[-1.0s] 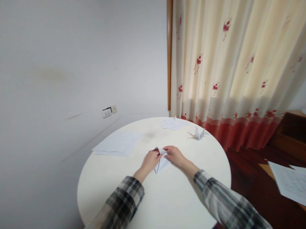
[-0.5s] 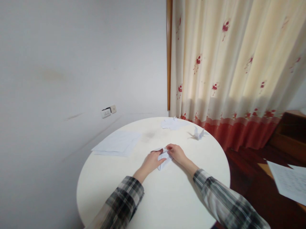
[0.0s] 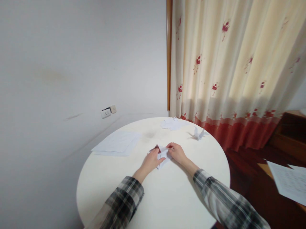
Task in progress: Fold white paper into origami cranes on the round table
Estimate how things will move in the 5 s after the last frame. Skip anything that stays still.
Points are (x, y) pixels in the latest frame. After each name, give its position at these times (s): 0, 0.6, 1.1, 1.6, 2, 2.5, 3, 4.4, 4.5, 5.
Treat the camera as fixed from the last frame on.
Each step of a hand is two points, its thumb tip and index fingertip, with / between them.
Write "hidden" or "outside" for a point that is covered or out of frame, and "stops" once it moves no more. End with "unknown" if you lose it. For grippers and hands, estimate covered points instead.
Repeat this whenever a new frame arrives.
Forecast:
partly folded white origami paper: (163, 156) (162, 156) (162, 154) (162, 153) (164, 151) (167, 148) (167, 148) (163, 161) (163, 163) (162, 165)
left hand: (163, 158)/(162, 152) (164, 159)/(162, 154) (164, 158)/(166, 158) (165, 159)/(169, 159) (164, 159)/(168, 160) (161, 158)/(163, 161) (161, 159)/(161, 162) (163, 153)/(160, 143) (164, 154)/(162, 143) (160, 154)/(162, 154)
right hand: (171, 151)/(166, 149) (169, 152)/(166, 150) (169, 152)/(167, 150) (170, 152)/(167, 150) (173, 150)/(169, 147) (176, 148)/(174, 143) (177, 148)/(175, 143) (166, 153)/(166, 156) (166, 154)/(167, 157) (163, 155)/(163, 158)

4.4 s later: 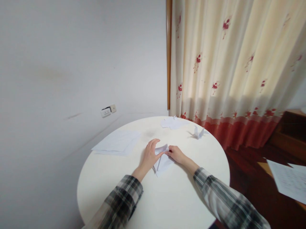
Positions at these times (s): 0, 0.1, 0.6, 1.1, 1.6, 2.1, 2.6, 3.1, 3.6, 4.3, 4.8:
partly folded white origami paper: (163, 160) (162, 162) (161, 164) (162, 163) (162, 163) (161, 163) (161, 163) (161, 162) (162, 155) stops
left hand: (163, 151)/(160, 142) (164, 153)/(162, 142) (160, 153)/(162, 153) (162, 150)/(161, 152) (162, 150)/(163, 150) (161, 150)/(163, 150) (161, 148)/(162, 149) (161, 145)/(161, 147) (159, 148)/(159, 148) (156, 151)/(156, 151) (156, 151)/(153, 151)
right hand: (166, 152)/(166, 155) (166, 153)/(167, 156) (163, 154)/(163, 157) (164, 149)/(164, 153) (164, 151)/(163, 153) (163, 151)/(164, 154) (164, 151)/(164, 154) (163, 152)/(163, 154) (168, 144)/(168, 148) (167, 151)/(168, 153) (167, 152)/(168, 153)

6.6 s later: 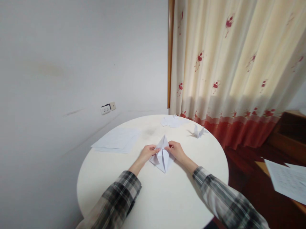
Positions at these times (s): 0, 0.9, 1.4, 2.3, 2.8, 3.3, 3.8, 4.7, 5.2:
partly folded white origami paper: (163, 155) (165, 149) (163, 146) (165, 145) (165, 144) (165, 144) (166, 145) stops
left hand: (161, 150)/(159, 152) (159, 150)/(156, 155) (159, 150)/(156, 156) (160, 158)/(157, 160) (158, 159)/(158, 161) (158, 160)/(158, 161) (159, 156)/(160, 160) (158, 156)/(162, 158) (160, 156)/(164, 157)
right hand: (166, 148)/(167, 150) (171, 147)/(172, 146) (164, 150)/(165, 148) (164, 155)/(163, 156) (164, 155)/(162, 156) (164, 154)/(162, 155) (164, 154)/(162, 155) (164, 150)/(164, 153) (165, 150)/(166, 153)

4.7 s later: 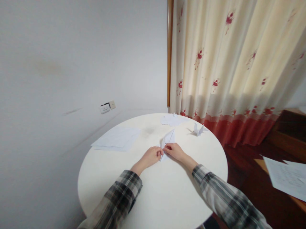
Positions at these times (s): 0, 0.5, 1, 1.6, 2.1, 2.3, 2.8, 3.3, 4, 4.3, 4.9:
partly folded white origami paper: (167, 143) (168, 143) (167, 145) (168, 143) (168, 144) (168, 143) (163, 148) stops
left hand: (158, 155)/(162, 156) (160, 154)/(164, 155) (164, 156)/(161, 156) (164, 159)/(162, 158) (164, 161)/(162, 159) (166, 160)/(162, 159) (162, 151)/(159, 140) (163, 154)/(161, 144) (161, 152)/(160, 146) stops

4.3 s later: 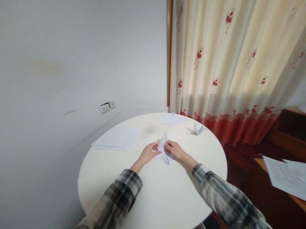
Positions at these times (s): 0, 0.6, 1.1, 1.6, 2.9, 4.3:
right hand: (166, 146)/(166, 149) (165, 149)/(165, 151) (166, 150)/(166, 151) (166, 150)/(166, 151) (168, 147)/(167, 149) (161, 162)/(164, 154)

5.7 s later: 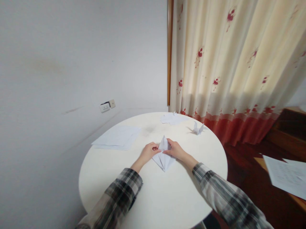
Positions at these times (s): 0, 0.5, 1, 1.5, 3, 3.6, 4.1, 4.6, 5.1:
right hand: (164, 153)/(164, 142) (164, 151)/(164, 145) (164, 151)/(166, 147) (164, 151)/(165, 147) (161, 148)/(163, 146) (162, 145)/(162, 147) (164, 142)/(167, 149) (165, 142)/(162, 143) (165, 141)/(161, 143)

